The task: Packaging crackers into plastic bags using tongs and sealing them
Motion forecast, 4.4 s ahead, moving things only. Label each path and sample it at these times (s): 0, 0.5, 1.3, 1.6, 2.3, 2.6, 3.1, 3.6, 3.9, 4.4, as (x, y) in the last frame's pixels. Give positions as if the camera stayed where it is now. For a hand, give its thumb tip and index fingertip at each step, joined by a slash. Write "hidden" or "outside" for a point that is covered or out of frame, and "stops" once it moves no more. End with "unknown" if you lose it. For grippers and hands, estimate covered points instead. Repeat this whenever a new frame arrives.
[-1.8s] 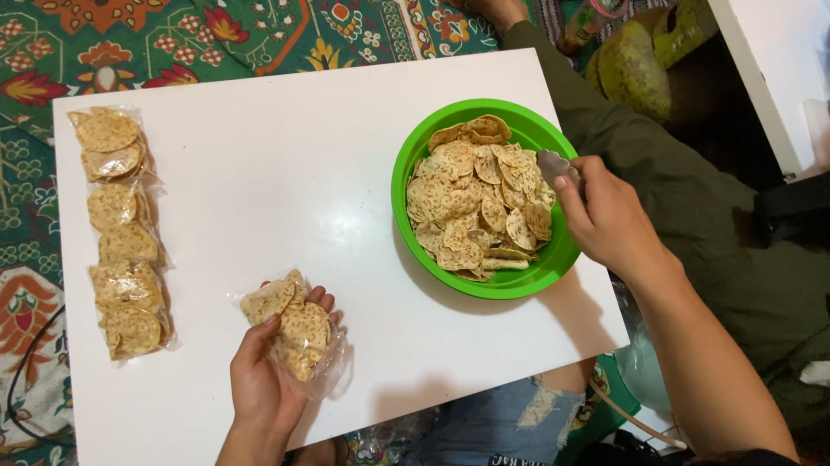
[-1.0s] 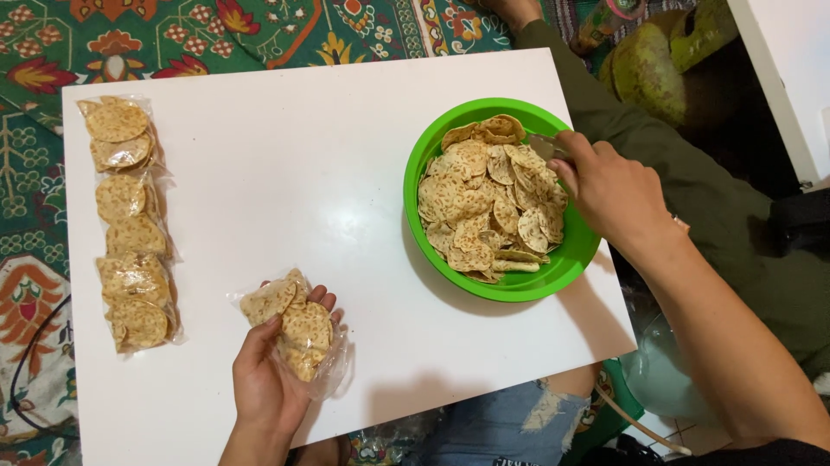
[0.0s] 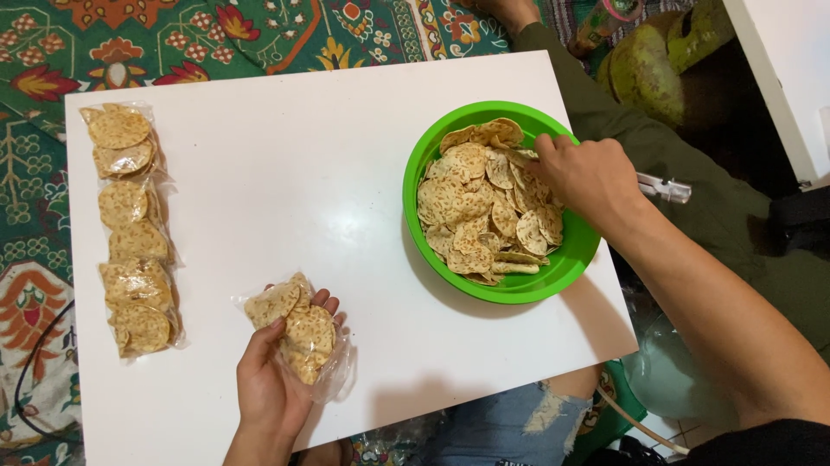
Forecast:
metal tongs: (597, 173) (640, 220) (589, 210) (621, 235) (633, 232) (650, 214) (653, 218) (624, 208) (612, 211) (637, 218)
right hand: (527, 162)/(559, 158) (560, 220)/(600, 196) (530, 195)/(564, 186) (540, 225)/(583, 205) (550, 223)/(583, 203) (564, 190)/(593, 183) (566, 215)/(606, 190) (554, 203)/(569, 171) (555, 191)/(564, 184) (561, 213)/(588, 192)

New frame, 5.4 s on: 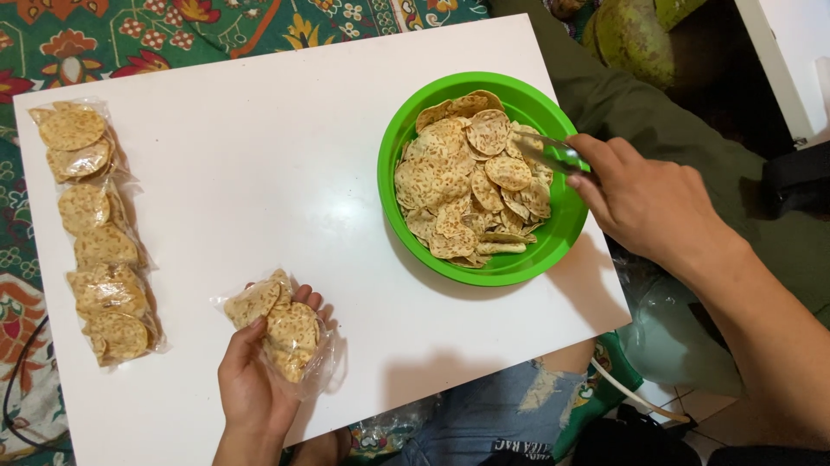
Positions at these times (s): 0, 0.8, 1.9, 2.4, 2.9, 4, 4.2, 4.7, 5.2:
clear plastic bag of crackers: (281, 329) (284, 328) (280, 328) (279, 329) (281, 326) (283, 328) (282, 329) (281, 328) (257, 321)
metal tongs: (603, 175) (583, 191) (611, 201) (605, 190) (621, 228) (550, 224) (547, 224) (532, 223) (437, 390)
small round cracker: hidden hidden hidden hidden hidden (444, 218) (444, 218) (432, 213) (366, 356)
left hand: (261, 322)/(288, 285) (261, 322)/(288, 287) (259, 322)/(286, 286) (257, 322)/(285, 287) (262, 320)/(290, 286) (261, 321)/(288, 286) (262, 322)/(288, 286) (259, 322)/(287, 287) (197, 337)/(228, 282)
right hand: (574, 182)/(577, 140) (562, 202)/(590, 187) (579, 204)/(611, 191) (572, 186)/(588, 178) (567, 246)/(577, 188) (561, 230)/(502, 208) (558, 227)/(500, 209) (551, 235)/(507, 208) (444, 407)/(423, 377)

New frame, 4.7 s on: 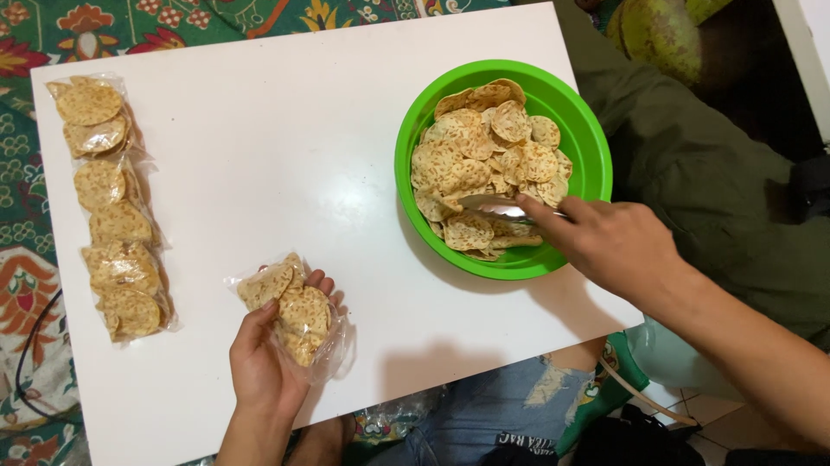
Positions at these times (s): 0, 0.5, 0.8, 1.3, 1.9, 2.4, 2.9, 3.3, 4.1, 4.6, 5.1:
clear plastic bag of crackers: (294, 312) (271, 304) (283, 306) (293, 305) (298, 303) (305, 299) (292, 299) (241, 299) (312, 312) (324, 306) (319, 306)
metal tongs: (551, 217) (446, 381) (412, 398) (383, 386) (391, 381) (389, 373) (388, 367) (453, 344) (470, 347) stops
small round cracker: (450, 203) (376, 344) (342, 357) (305, 338) hidden hidden hidden hidden hidden hidden hidden
left hand: (273, 305)/(301, 271) (212, 316)/(243, 263) (227, 311)/(246, 263) (260, 306)/(292, 262) (285, 292)/(283, 261) (319, 306)/(307, 265) (312, 310)/(295, 264) (239, 309)/(254, 258) (272, 305)/(311, 269) (285, 297)/(338, 268) (271, 297)/(338, 271)
right hand: (570, 231)/(527, 201) (453, 399)/(432, 367) (417, 415)/(396, 384) (373, 402)/(356, 371) (383, 397)/(369, 359) (381, 389)/(370, 351) (389, 387)/(378, 345) (453, 348)/(426, 341) (482, 344)/(485, 373) (484, 349)/(468, 365) (482, 349)/(447, 351)

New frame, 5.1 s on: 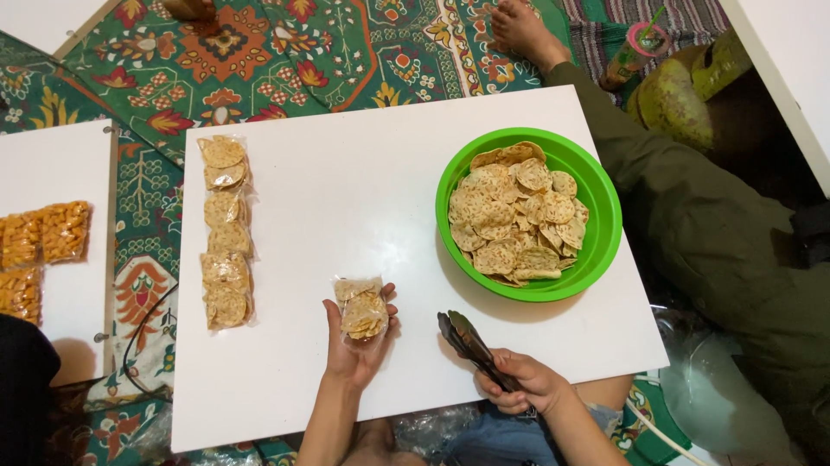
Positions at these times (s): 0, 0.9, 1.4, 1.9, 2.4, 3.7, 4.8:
clear plastic bag of crackers: (362, 311) (374, 300) stops
metal tongs: (484, 361) (484, 363) (483, 362) (480, 372) (474, 373) (470, 373) (468, 371)
left hand: (326, 298)/(380, 285) (336, 290)/(358, 262) stops
right hand: (498, 362)/(467, 364) (497, 361)/(464, 366) (493, 364)/(464, 373) (487, 367)/(460, 378) (481, 368)/(454, 378) (479, 367)/(447, 376) (478, 365)/(445, 372)

